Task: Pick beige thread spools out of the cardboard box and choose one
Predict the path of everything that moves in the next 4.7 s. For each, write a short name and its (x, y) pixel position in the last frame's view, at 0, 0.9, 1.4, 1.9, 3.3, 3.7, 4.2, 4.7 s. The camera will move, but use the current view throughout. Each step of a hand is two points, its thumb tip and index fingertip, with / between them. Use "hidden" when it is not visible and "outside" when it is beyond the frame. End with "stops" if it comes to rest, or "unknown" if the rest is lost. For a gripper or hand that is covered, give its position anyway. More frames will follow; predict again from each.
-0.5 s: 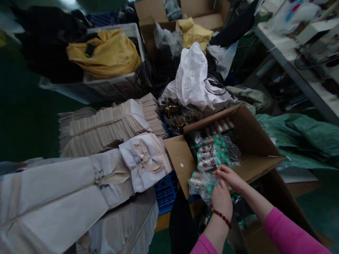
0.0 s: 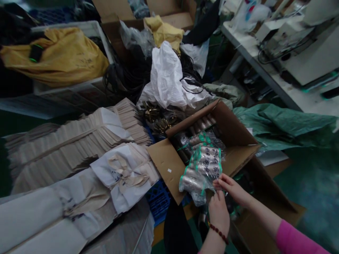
clear plastic bag of beige thread spools: (201, 172) (210, 173) (215, 172) (213, 172) (218, 173) (221, 171) stops
left hand: (219, 201)/(221, 193) (212, 204)/(213, 204) (213, 206)/(219, 193) (209, 204)/(212, 193) (226, 205)/(222, 188) (227, 192)/(225, 179) (223, 187)/(222, 176) (221, 189)/(221, 177)
right hand: (219, 180)/(220, 184) (218, 208)/(219, 212) unknown

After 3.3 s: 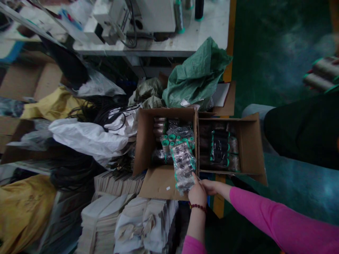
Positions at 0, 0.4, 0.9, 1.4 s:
left hand: (199, 185)/(192, 174) (193, 177)/(189, 167) (188, 177)/(185, 168) (189, 179)/(185, 169)

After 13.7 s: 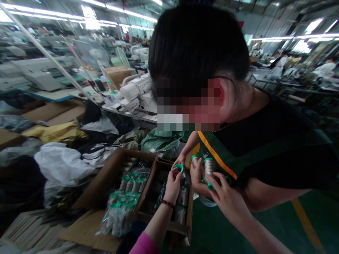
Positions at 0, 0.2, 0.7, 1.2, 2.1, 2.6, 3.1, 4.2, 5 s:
beige thread spool with green base: (209, 171) (211, 174) (203, 173) (173, 222) outside (123, 227) (137, 231) (152, 225) (148, 218)
left hand: (181, 174)/(178, 170) (182, 169)/(181, 167) (165, 190)/(164, 189) (164, 220)/(171, 210) outside (108, 239)/(127, 243) (125, 224)/(143, 228) (145, 220)/(152, 219) (142, 212)/(152, 215)
right hand: (213, 190)/(207, 176) (215, 193)/(208, 177) (209, 190)/(204, 175) (174, 217)/(169, 207) outside (124, 205)/(112, 223) (145, 204)/(128, 221) (150, 208)/(133, 222) (156, 207)/(146, 217)

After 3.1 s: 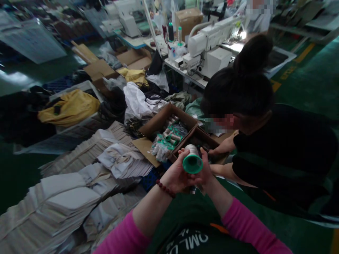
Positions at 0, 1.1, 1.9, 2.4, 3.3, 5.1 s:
beige thread spool with green base: (192, 159) (200, 163) (195, 158) (198, 157) (205, 158) (205, 151)
left hand: (188, 150)/(199, 160) (198, 157)/(200, 160) (195, 151)/(198, 157) (198, 151)/(202, 159) (205, 152)/(207, 159) (206, 146)/(206, 151)
right hand: (199, 147)/(185, 150) (201, 152)/(187, 153) (203, 155)/(192, 156) (210, 178)/(205, 166) (216, 180)/(212, 168) (215, 175)/(211, 165)

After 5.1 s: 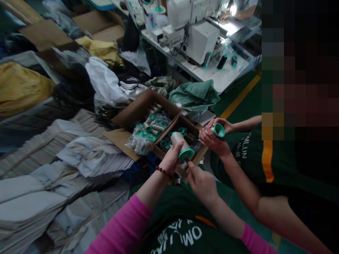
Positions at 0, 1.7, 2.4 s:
beige thread spool with green base: (182, 147) hidden (164, 155)
right hand: (191, 172)/(188, 162) (182, 179)/(176, 168) (164, 168)/(170, 148)

